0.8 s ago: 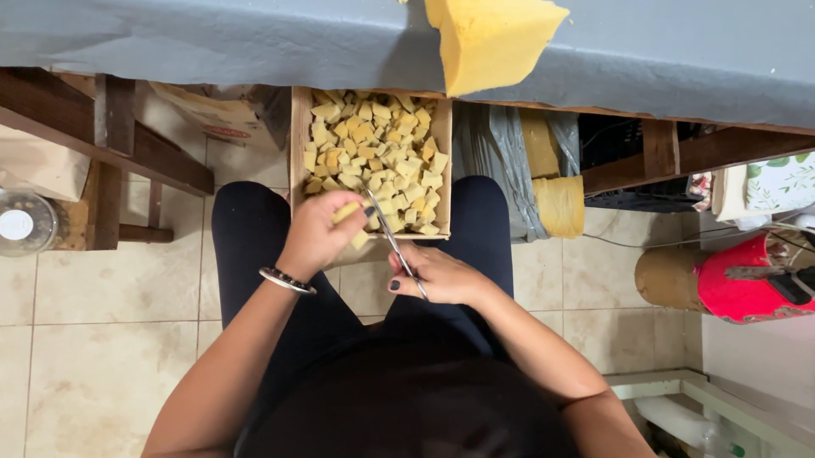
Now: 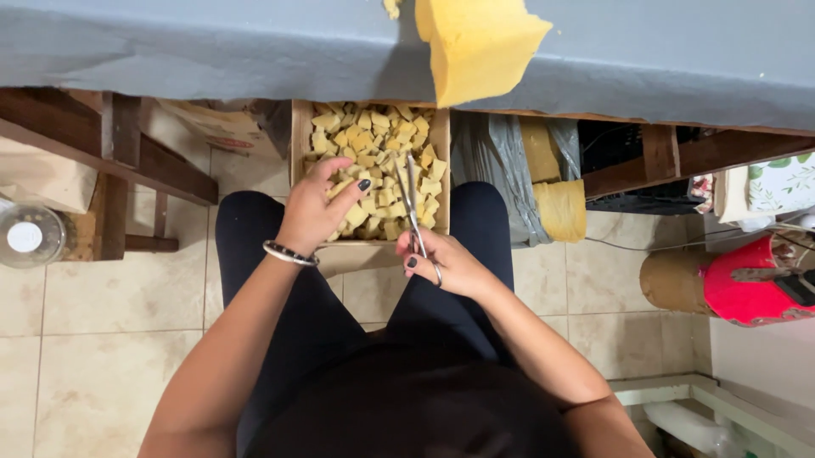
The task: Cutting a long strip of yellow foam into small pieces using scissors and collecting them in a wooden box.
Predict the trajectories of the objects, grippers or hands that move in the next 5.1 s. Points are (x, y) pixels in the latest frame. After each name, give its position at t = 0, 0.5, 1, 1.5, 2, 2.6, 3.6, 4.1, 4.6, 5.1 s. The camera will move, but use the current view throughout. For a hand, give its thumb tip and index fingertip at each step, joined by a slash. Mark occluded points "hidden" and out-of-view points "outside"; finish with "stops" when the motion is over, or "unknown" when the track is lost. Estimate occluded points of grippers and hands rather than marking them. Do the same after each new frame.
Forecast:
metal scissors: (415, 224) (446, 186) (456, 176) (451, 187) (449, 184) (398, 243) (390, 258) (437, 232) (437, 190) (452, 188)
irregular yellow foam piece: (341, 190) (386, 205) (396, 205) (394, 212) (386, 220) (365, 212) (369, 233) hidden hidden hidden
small yellow foam chunk: hidden hidden hidden hidden hidden hidden hidden (350, 210) (380, 225) (391, 222)
left hand: (366, 184)/(352, 161) (373, 189)/(381, 182) (396, 217)/(396, 190) (395, 228)/(397, 192) (389, 234)/(387, 210) (380, 215)/(370, 199) (379, 196)/(377, 197) (371, 211)/(354, 160) (400, 244)/(384, 175) (382, 235)/(383, 213)
right hand: (404, 260)/(398, 249) (395, 215)/(405, 189) (401, 214)/(418, 176) (404, 224)/(421, 180) (399, 222)/(415, 188) (384, 290)/(397, 263) (396, 299)/(393, 299) (420, 283)/(412, 254) (393, 222)/(400, 205) (403, 220)/(412, 206)

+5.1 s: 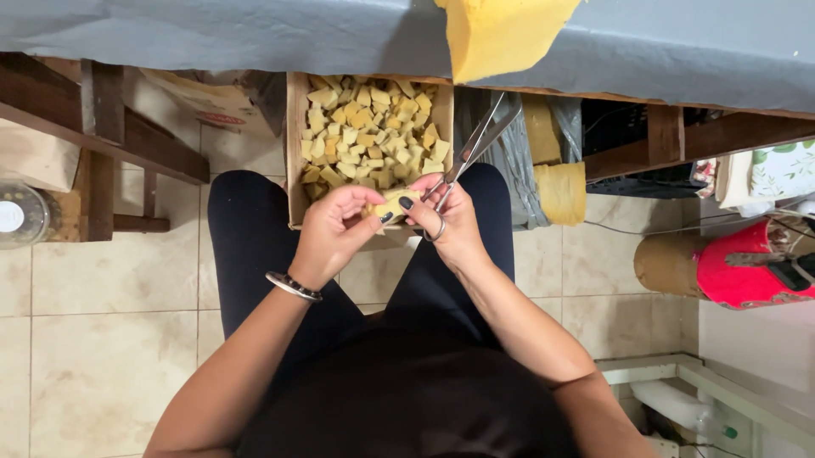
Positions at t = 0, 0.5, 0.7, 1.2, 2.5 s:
metal scissors: (457, 170) (397, 223) (383, 209) (382, 224) (378, 192)
small yellow foam chunk: (393, 205) (372, 194) (353, 185) (343, 172) (352, 153)
left hand: (384, 219)/(386, 196) (368, 202)/(371, 175) (353, 195)/(357, 169) (347, 175)/(338, 162) (358, 159)/(343, 152)
right hand: (406, 203)/(416, 188) (384, 267)/(390, 250) (377, 252)/(390, 251) (380, 277)/(389, 256) (373, 230)/(380, 242)

